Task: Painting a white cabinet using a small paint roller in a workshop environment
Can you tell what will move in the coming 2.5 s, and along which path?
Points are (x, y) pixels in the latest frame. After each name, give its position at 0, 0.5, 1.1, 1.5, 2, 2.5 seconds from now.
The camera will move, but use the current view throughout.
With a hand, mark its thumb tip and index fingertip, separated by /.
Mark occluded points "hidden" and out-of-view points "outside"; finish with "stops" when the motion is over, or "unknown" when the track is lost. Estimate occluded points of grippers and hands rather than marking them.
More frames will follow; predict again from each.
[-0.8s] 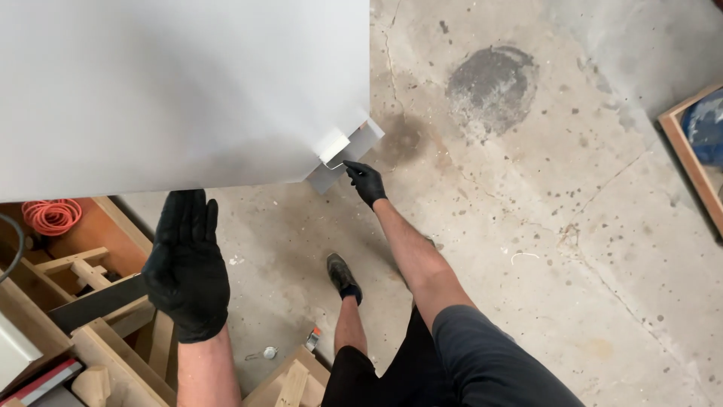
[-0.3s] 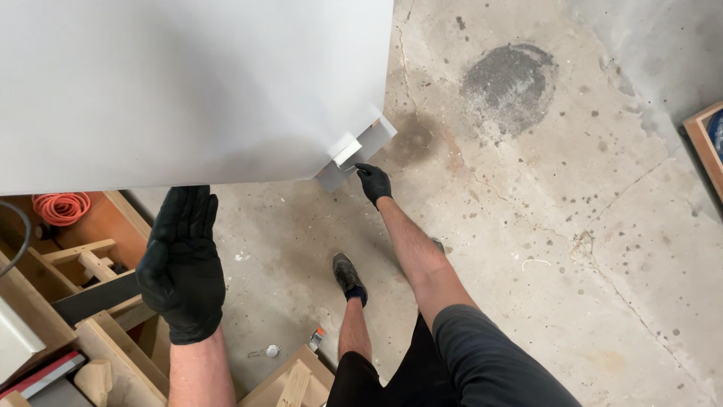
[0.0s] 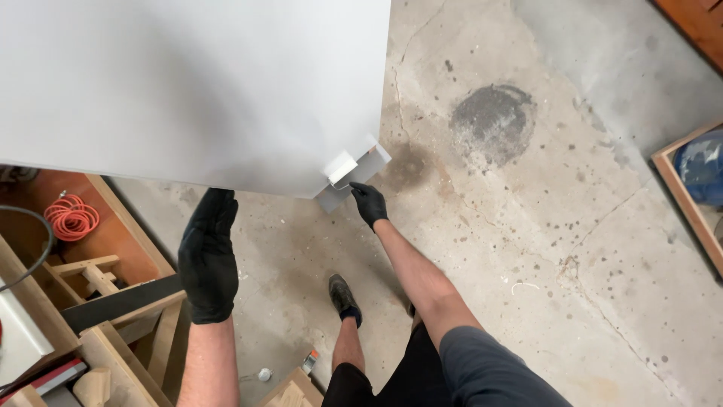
small white paint roller: (341, 173) (316, 142) hidden hidden (270, 144) (325, 189)
left hand: (192, 232)/(210, 194) (185, 230)/(206, 195) (169, 192)/(181, 156) (173, 190)/(188, 155) (153, 239)/(184, 188) (212, 224)/(219, 192)
right hand: (351, 189)/(351, 182) (340, 172)/(337, 159) outside unknown

